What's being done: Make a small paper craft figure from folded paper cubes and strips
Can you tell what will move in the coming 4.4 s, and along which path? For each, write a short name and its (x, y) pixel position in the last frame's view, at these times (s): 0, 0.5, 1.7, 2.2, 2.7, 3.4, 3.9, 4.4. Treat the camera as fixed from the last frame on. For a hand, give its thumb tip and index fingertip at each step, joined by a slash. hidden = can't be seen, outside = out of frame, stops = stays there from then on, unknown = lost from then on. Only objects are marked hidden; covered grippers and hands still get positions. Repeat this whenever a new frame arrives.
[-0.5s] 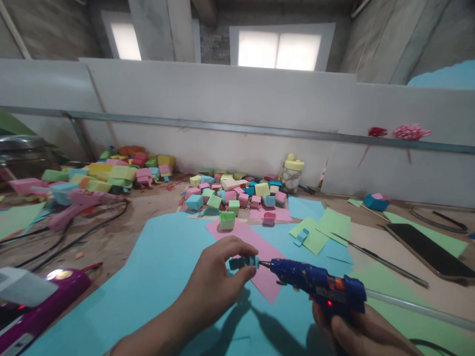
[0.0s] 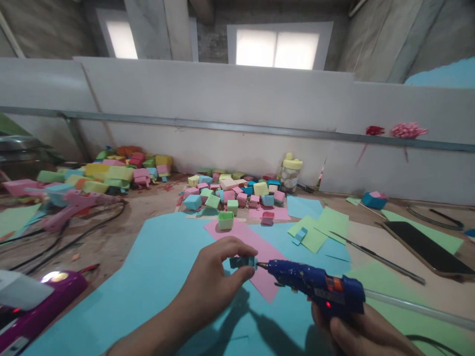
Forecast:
small folded blue paper strip: (244, 262) (243, 250) (219, 221) (225, 239) (228, 238) (220, 246) hidden hidden
dark blue hot glue gun: hidden (376, 257) outside (447, 299) stops
pink paper cube: (267, 218) (267, 218) (267, 218) (260, 215) (252, 240) (240, 249) (236, 255) (231, 258)
left hand: (250, 269)/(258, 260) (247, 254)/(246, 247) (227, 223)/(221, 220) (231, 243)/(231, 235) (228, 246)/(241, 232) (228, 246)/(232, 246) (235, 256)/(238, 267) (239, 251)/(241, 264)

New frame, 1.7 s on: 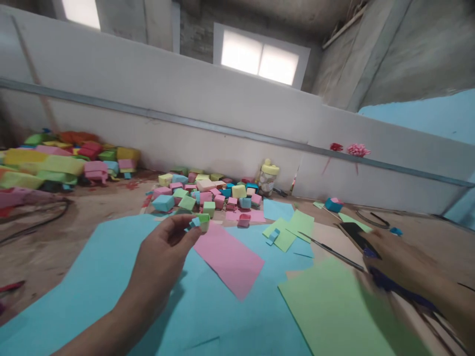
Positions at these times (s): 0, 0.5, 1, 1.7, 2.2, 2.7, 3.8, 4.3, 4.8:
small folded blue paper strip: (194, 223) (200, 242) (203, 241) (194, 249) hidden hidden hidden hidden hidden
dark blue hot glue gun: (393, 279) (370, 275) stops
pink paper cube: (244, 220) (237, 218) (228, 240) (216, 250) (211, 256) (207, 259) (190, 251) (188, 254) (198, 258)
left hand: (203, 225)/(196, 223) (206, 246)/(206, 238) (203, 248)/(217, 234) (203, 248)/(207, 248) (209, 258)/(213, 269) (214, 253)/(216, 266) (218, 254)/(230, 240) (212, 253)/(223, 254) (217, 255)/(227, 244)
right hand: (362, 251)/(352, 244) (237, 217)/(238, 211) (240, 250)/(233, 238) (224, 264)/(219, 240) (222, 269)/(218, 236) (220, 276)/(219, 243) (212, 266)/(211, 256) (209, 271)/(209, 254) (210, 276)/(206, 253)

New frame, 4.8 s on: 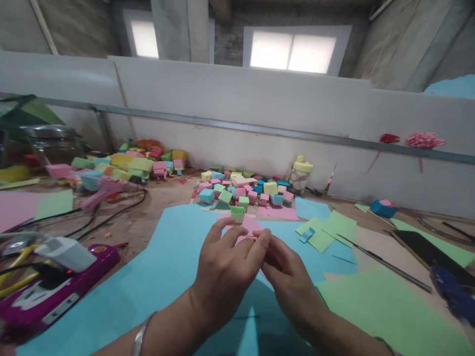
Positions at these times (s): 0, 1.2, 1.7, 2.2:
pink paper cube: (251, 238) hidden (257, 250) (257, 248)
left hand: (261, 241)/(269, 233) (247, 245)/(251, 257) (250, 245)/(251, 251) (251, 242)/(251, 248)
right hand: (255, 259)/(251, 238) (257, 268)/(250, 239) (261, 269)/(258, 232) (260, 240)/(256, 234)

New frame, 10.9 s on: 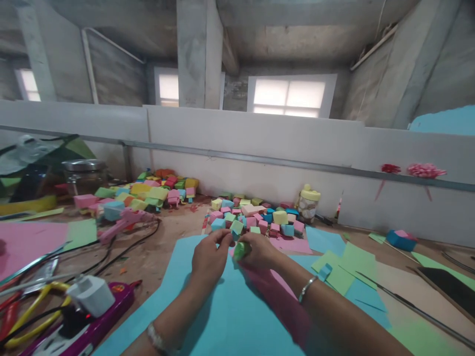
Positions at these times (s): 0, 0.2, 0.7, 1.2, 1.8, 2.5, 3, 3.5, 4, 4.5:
green paper cube: (240, 251) (263, 250) (267, 266) (264, 272) (262, 273) (268, 265) (276, 254) (278, 253) (276, 256) (271, 258)
left hand: (231, 235)/(234, 237) (243, 245)/(247, 243) (255, 257)/(260, 267) (260, 260)/(257, 271) (259, 261)/(254, 277) (249, 269)/(263, 278) (251, 257)/(257, 251) (264, 261)/(259, 239) (266, 257)/(261, 235) (263, 256)/(259, 240)
right hand: (237, 248)/(236, 242) (259, 255)/(258, 241) (268, 280)/(264, 246) (262, 287)/(261, 253) (271, 312)/(261, 249) (271, 290)/(264, 243) (279, 261)/(274, 240) (285, 267)/(276, 242) (283, 265)/(273, 239) (281, 268)/(271, 242)

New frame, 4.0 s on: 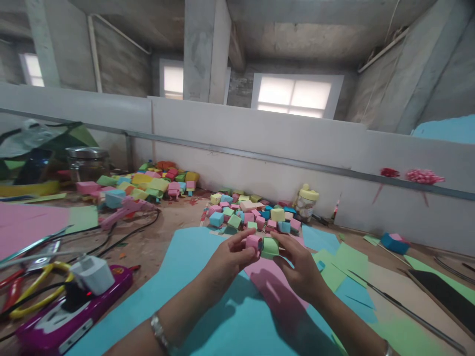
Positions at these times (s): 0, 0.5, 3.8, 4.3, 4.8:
pink paper cube: (253, 244) (251, 247) (265, 258) stops
right hand: (276, 258)/(268, 233) (274, 261)/(266, 235) (268, 259)/(267, 246) (272, 252)/(267, 255) (271, 254)/(265, 247)

